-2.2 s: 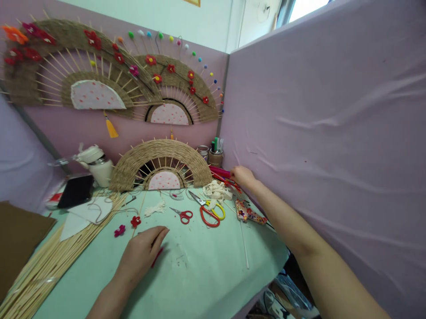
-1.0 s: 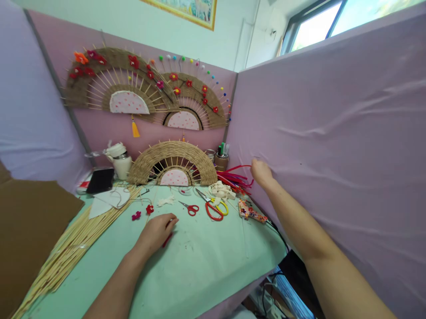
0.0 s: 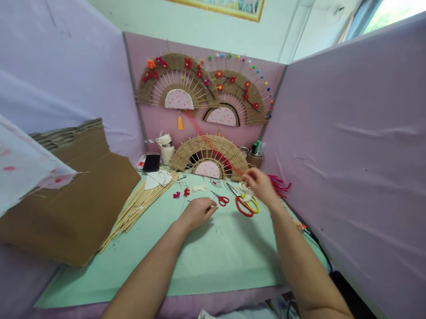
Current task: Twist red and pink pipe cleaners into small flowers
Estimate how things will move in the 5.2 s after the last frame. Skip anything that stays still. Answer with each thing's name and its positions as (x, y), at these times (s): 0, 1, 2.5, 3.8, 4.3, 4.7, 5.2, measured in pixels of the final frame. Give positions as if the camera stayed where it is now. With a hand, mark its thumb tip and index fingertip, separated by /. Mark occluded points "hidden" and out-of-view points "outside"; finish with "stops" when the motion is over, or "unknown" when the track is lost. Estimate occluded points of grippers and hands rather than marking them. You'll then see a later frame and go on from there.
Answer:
long red pipe cleaner: (216, 149) (170, 212) (203, 193) (199, 221) (177, 227) (180, 222) (206, 199)
left hand: (216, 208)/(217, 209) (203, 196)/(201, 198) (207, 194)/(204, 195) (211, 200)/(209, 199) (210, 198)/(209, 198) (213, 200)/(214, 203) (212, 199)/(211, 202)
right hand: (246, 175)/(245, 178) (205, 196)/(204, 197) (208, 194)/(209, 194) (210, 197)/(210, 196) (212, 193)/(211, 194) (211, 197)/(210, 197) (212, 197)/(211, 198)

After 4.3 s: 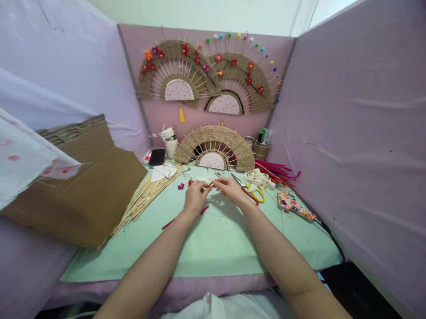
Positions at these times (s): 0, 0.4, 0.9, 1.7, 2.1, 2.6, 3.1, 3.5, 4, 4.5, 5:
long red pipe cleaner: (180, 215) (182, 211) (208, 189) (210, 186) (211, 186) (201, 212) (197, 212) (196, 214) (196, 216) (198, 215) (200, 214)

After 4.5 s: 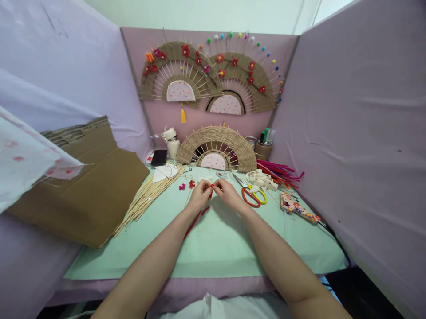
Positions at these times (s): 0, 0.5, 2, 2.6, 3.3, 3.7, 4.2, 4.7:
long red pipe cleaner: (198, 215) (201, 215) (207, 214) (214, 213) (185, 184) (186, 177) (194, 170) (198, 162)

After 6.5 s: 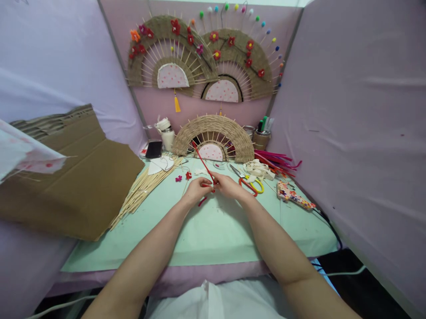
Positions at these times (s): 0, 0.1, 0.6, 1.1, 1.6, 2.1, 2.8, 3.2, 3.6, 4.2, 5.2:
long red pipe cleaner: (205, 166) (207, 166) (198, 161) (191, 181) (188, 178) (189, 169) (186, 179) (187, 178) (201, 191) (188, 178) (188, 179)
left hand: (213, 189)/(211, 185) (214, 190)/(213, 184) (213, 182)/(208, 176) (214, 182)/(210, 178) (209, 178)/(207, 176) (210, 178)/(207, 172) (209, 179)/(207, 177) (210, 180)/(207, 178) (211, 183)/(212, 187) (210, 182)/(207, 181) (210, 178)/(206, 179)
right hand: (216, 186)/(207, 176) (218, 187)/(209, 171) (215, 178)/(211, 179) (218, 180)/(212, 181) (213, 178)/(206, 175) (211, 176)/(210, 179) (211, 175)/(209, 178) (211, 177)/(211, 180) (215, 181)/(217, 185) (212, 179)/(209, 180) (213, 174)/(213, 179)

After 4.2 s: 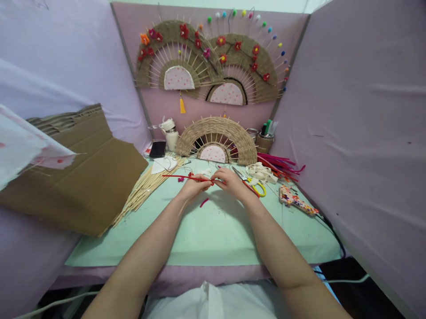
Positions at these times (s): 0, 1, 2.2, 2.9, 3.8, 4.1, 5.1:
long red pipe cleaner: (190, 178) (190, 179) (205, 204) (223, 199) (222, 197) (222, 196) (209, 204)

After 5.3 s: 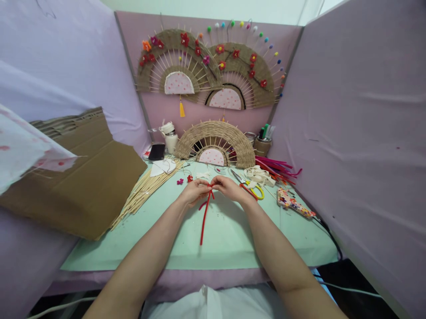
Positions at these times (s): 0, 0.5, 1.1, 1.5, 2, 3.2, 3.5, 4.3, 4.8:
long red pipe cleaner: (206, 208) (213, 203) (221, 197) (222, 192) (215, 206) (219, 200) (223, 192) (222, 197) (217, 197)
left hand: (213, 187)/(208, 184) (209, 181)/(203, 177) (209, 180)/(211, 179) (209, 179)/(207, 178) (211, 182)/(208, 183) (208, 179)/(207, 177) (208, 182)/(206, 178) (209, 180)/(209, 180) (210, 183)/(210, 183)

